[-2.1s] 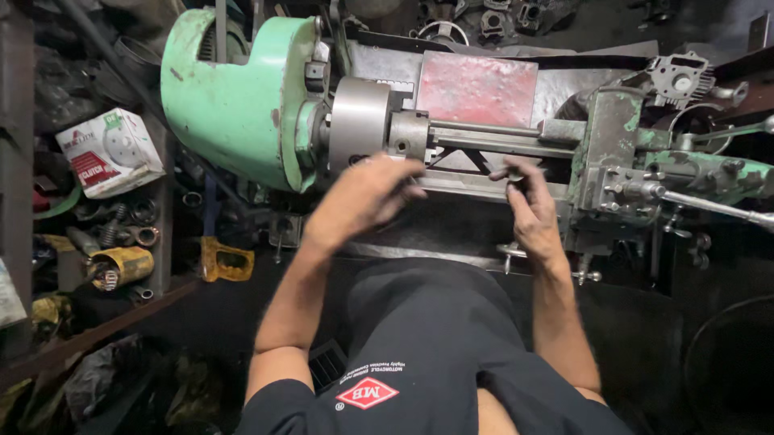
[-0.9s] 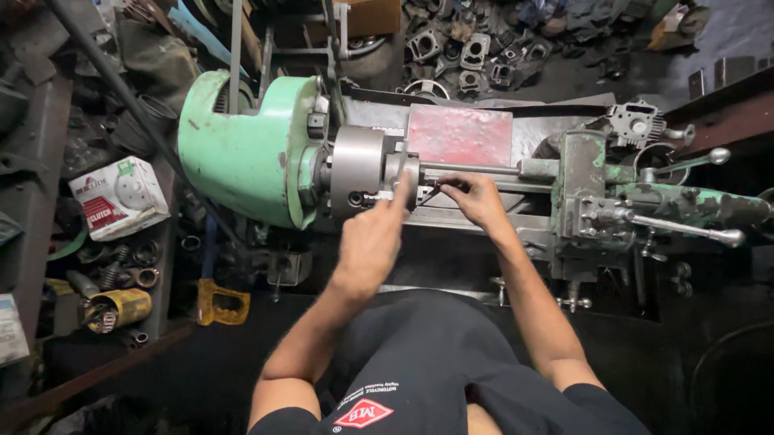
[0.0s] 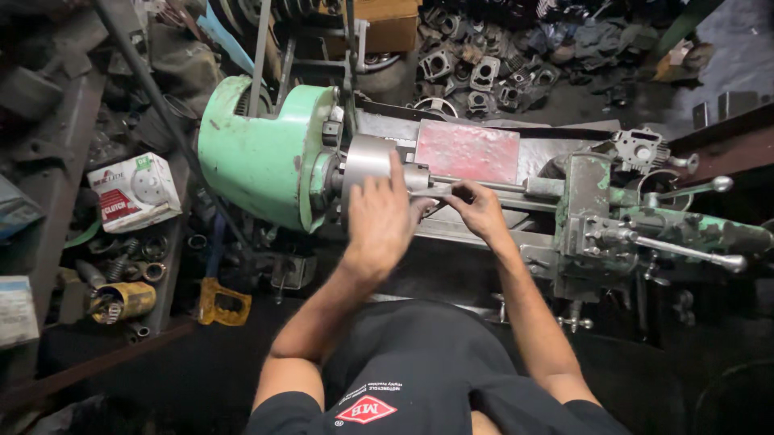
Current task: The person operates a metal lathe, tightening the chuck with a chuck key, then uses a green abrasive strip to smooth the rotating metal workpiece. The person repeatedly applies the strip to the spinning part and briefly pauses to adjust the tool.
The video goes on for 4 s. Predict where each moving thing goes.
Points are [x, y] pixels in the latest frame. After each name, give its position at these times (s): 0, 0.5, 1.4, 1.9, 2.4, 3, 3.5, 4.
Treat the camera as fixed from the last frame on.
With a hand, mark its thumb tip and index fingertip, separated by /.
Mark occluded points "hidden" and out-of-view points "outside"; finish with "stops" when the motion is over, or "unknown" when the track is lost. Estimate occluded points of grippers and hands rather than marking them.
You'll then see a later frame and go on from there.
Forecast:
T-handle chuck key: [426, 193] [427, 191] [402, 170] [404, 184] [407, 197] [415, 199] [427, 182] [395, 184]
small metal workpiece: [450, 193] [439, 195] [439, 187] stops
left hand: [432, 204]/[391, 149] [423, 197]/[431, 159] [435, 201]/[418, 157] [414, 198]/[426, 166] [409, 215]/[423, 197] [420, 208]/[422, 195] [423, 193]/[421, 177] [413, 212]/[425, 208]
right hand: [447, 197]/[449, 191] [446, 197]/[445, 192] [442, 195]/[443, 187] [441, 194]/[442, 186] [460, 196]/[469, 176] [438, 196]/[439, 188] stops

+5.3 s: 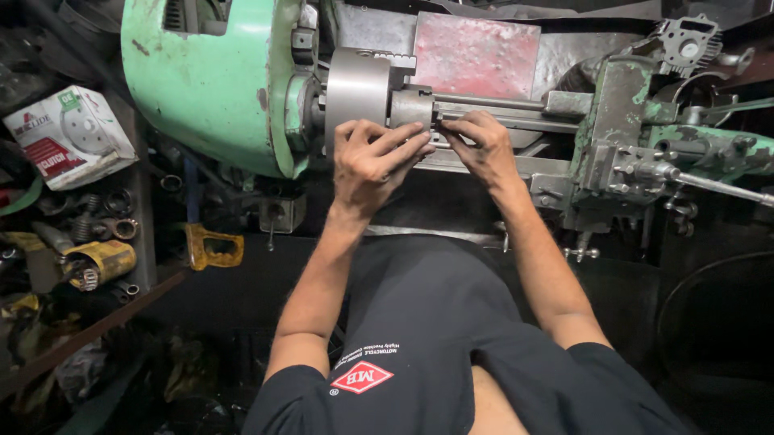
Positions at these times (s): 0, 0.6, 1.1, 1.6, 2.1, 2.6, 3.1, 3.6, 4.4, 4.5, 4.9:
T-handle chuck key: [423, 145] [393, 134] [400, 139] [411, 140] [428, 130] [396, 133] [394, 131] [388, 115] [376, 219] [379, 259] [405, 262]
left hand: [427, 153]/[426, 134] [434, 163]/[419, 153] [421, 159]/[418, 131] [416, 154]/[422, 133] [417, 144]/[418, 124] [436, 173]/[419, 152] [441, 152]/[414, 150] [434, 162]/[430, 151] [293, 223]/[258, 201] [294, 222]/[249, 198] [295, 206]/[248, 198]
right hand: [448, 137]/[447, 124] [448, 137]/[446, 124] [464, 142]/[472, 113] [445, 133]/[444, 121] [446, 135]/[446, 120] [445, 133]/[445, 119] [479, 159]/[490, 127] [459, 181]/[462, 163] [396, 227]/[384, 210] [398, 263]/[380, 248] [407, 273]/[399, 257]

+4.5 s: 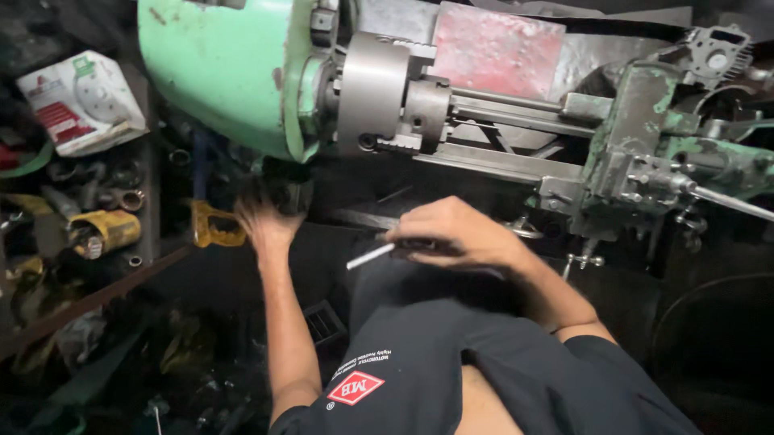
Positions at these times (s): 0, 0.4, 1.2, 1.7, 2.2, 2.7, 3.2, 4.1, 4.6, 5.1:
T-handle chuck key: [393, 248] [417, 253] [441, 244] [444, 247] [450, 234] [517, 140] [531, 83] [522, 114] [523, 112] [531, 109]
left hand: [305, 204]/[262, 177] [307, 188]/[261, 177] [340, 130]/[337, 118] [348, 72]/[339, 57] [355, 187]/[356, 173] [345, 159]/[347, 149] [335, 178]/[338, 165] [310, 204]/[268, 179] [309, 203]/[271, 179] [307, 199]/[276, 178]
right hand: [411, 253]/[395, 237] [419, 263]/[412, 247] [444, 257]/[441, 238] [446, 259]/[444, 242] [453, 246]/[452, 229] [514, 155]/[520, 137] [526, 102]/[532, 85] [517, 131]/[521, 113] [521, 129]/[525, 111] [528, 128]/[532, 113]

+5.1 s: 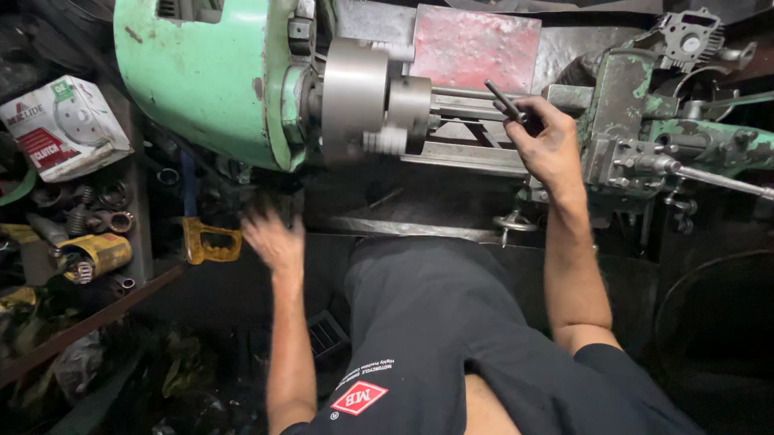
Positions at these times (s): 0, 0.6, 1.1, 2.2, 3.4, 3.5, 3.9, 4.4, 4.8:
T-handle chuck key: [509, 105] [529, 113] [530, 120] [533, 106] [505, 109] [509, 105] [497, 123] [505, 110] [510, 105]
left hand: [296, 211]/[261, 193] [313, 167]/[309, 161] [340, 73]/[318, 39] [343, 185]/[317, 182] [302, 203]/[268, 192] [303, 211]/[255, 195] [304, 204]/[251, 191] [306, 203]/[254, 193] [301, 206]/[268, 197]
right hand: [508, 124]/[511, 109] [523, 131]/[529, 116] [526, 140]/[531, 125] [529, 125]/[534, 112] [510, 125]/[509, 106] [508, 125]/[509, 107] [503, 136]/[500, 115] [508, 126]/[508, 107] [510, 117]/[516, 100]

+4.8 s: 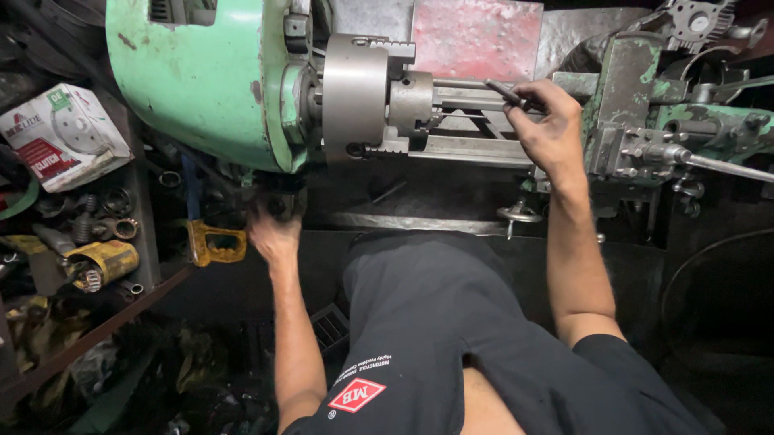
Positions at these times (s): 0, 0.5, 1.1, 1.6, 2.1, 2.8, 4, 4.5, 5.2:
T-handle chuck key: [510, 97] [518, 96] [528, 96] [518, 105] [495, 108] [518, 113] [529, 124] [531, 124] [520, 117]
left hand: [300, 202]/[266, 195] [298, 205]/[250, 197] [318, 164]/[313, 158] [338, 165]/[319, 152] [338, 165]/[323, 156] [301, 201]/[252, 194] [292, 183]/[289, 190] [304, 167]/[306, 162] [326, 133]/[311, 138]
right hand: [510, 109]/[516, 92] [518, 109]/[524, 94] [529, 111]/[535, 97] [519, 116]/[524, 100] [499, 116]/[502, 96] [520, 122]/[521, 111] [537, 134]/[534, 121] [539, 135]/[538, 121] [521, 132]/[526, 116]

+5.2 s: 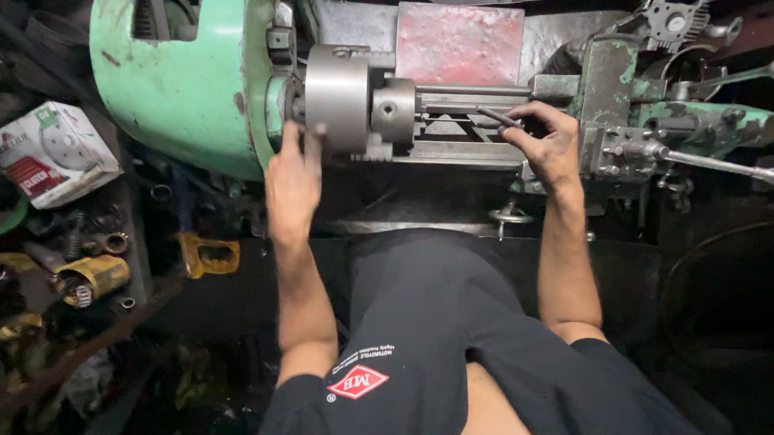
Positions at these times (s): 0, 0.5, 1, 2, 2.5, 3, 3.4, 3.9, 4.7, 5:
T-handle chuck key: [504, 120] [509, 118] [520, 101] [520, 107] [505, 102] [499, 99] [519, 72] [483, 108] [494, 96] [507, 95]
left hand: [317, 136]/[303, 142] [332, 97]/[299, 69] [317, 62]/[316, 50] [324, 176]/[309, 172] [338, 63]/[314, 48] [348, 151]/[321, 153] [305, 192]/[283, 189] [293, 211]/[259, 192] [286, 211]/[241, 202] [306, 185]/[299, 184]
right hand: [506, 134]/[510, 119] [509, 132]/[515, 118] [516, 116]/[523, 103] [518, 122]/[523, 110] [503, 118]/[508, 106] [497, 115]/[503, 104] [511, 87]/[519, 75] [483, 117]/[488, 100] [497, 112]/[502, 99] [507, 111]/[513, 99]

